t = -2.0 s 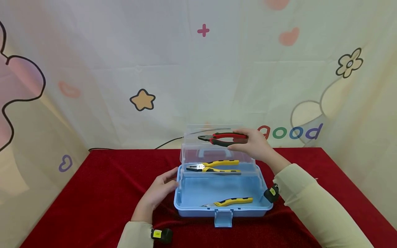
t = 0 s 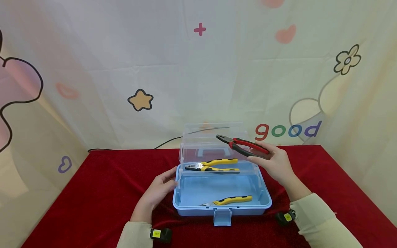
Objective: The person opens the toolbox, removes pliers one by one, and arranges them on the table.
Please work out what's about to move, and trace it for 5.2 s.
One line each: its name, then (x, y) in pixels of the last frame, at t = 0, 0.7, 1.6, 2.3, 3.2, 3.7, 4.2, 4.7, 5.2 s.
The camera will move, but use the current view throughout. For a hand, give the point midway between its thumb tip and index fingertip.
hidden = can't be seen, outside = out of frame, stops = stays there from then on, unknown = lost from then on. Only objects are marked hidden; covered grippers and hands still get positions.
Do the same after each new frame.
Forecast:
red and black pliers: (244, 147) (252, 152) (264, 156) (274, 158) (280, 160) (286, 164) (286, 168) (287, 172) (288, 173)
right hand: (250, 146) (259, 152) (270, 158) (281, 160) (286, 162) (290, 163) (289, 167) (290, 170) (290, 172)

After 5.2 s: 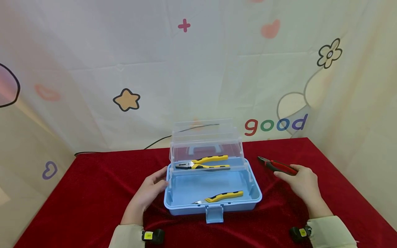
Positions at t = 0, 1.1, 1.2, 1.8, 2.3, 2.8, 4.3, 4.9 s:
red and black pliers: (277, 167) (273, 171) (273, 172) (271, 176) (271, 177) (273, 177) (269, 177) (271, 181)
right hand: (279, 166) (276, 178) (275, 179) (275, 186) (275, 187) (275, 184) (268, 171) (263, 165)

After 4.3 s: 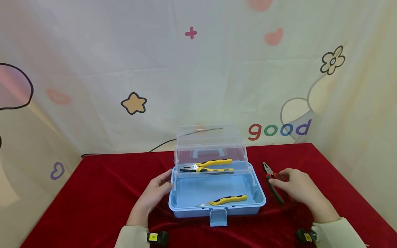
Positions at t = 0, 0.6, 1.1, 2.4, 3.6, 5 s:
right hand: (272, 175) (266, 169) (261, 165) (243, 160) (229, 161) (224, 162)

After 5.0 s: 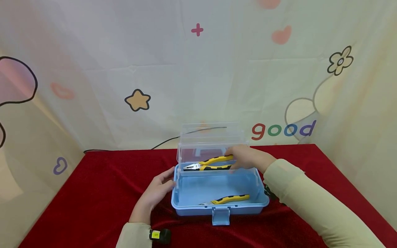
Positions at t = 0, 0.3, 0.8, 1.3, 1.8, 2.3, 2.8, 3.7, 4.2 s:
yellow and black combination pliers: (210, 165) (211, 164) (212, 164) (213, 164) (214, 163) (216, 163) (225, 164) (239, 163) (247, 161)
right hand: (227, 161) (228, 161) (230, 165) (230, 166) (228, 164) (229, 162) (237, 163) (251, 162) (260, 162)

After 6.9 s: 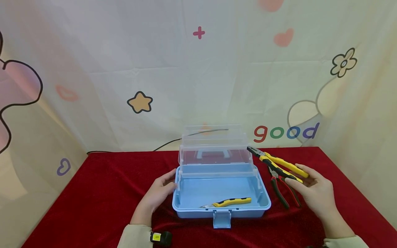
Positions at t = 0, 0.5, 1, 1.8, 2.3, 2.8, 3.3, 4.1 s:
yellow and black combination pliers: (277, 163) (284, 165) (292, 167) (298, 167) (302, 168) (303, 169) (302, 172) (301, 175)
right hand: (287, 168) (295, 169) (301, 171) (305, 173) (307, 173) (309, 172) (307, 174) (306, 176)

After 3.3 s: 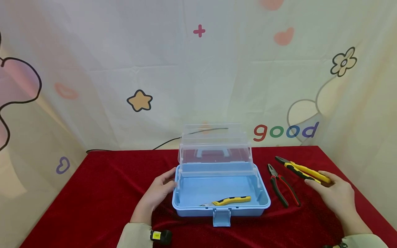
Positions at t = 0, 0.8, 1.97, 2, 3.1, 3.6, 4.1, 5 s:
yellow and black combination pliers: (301, 171) (301, 174) (300, 177) (300, 177) (294, 180) stops
right hand: (307, 173) (306, 175) (305, 179) (305, 179) (300, 190) stops

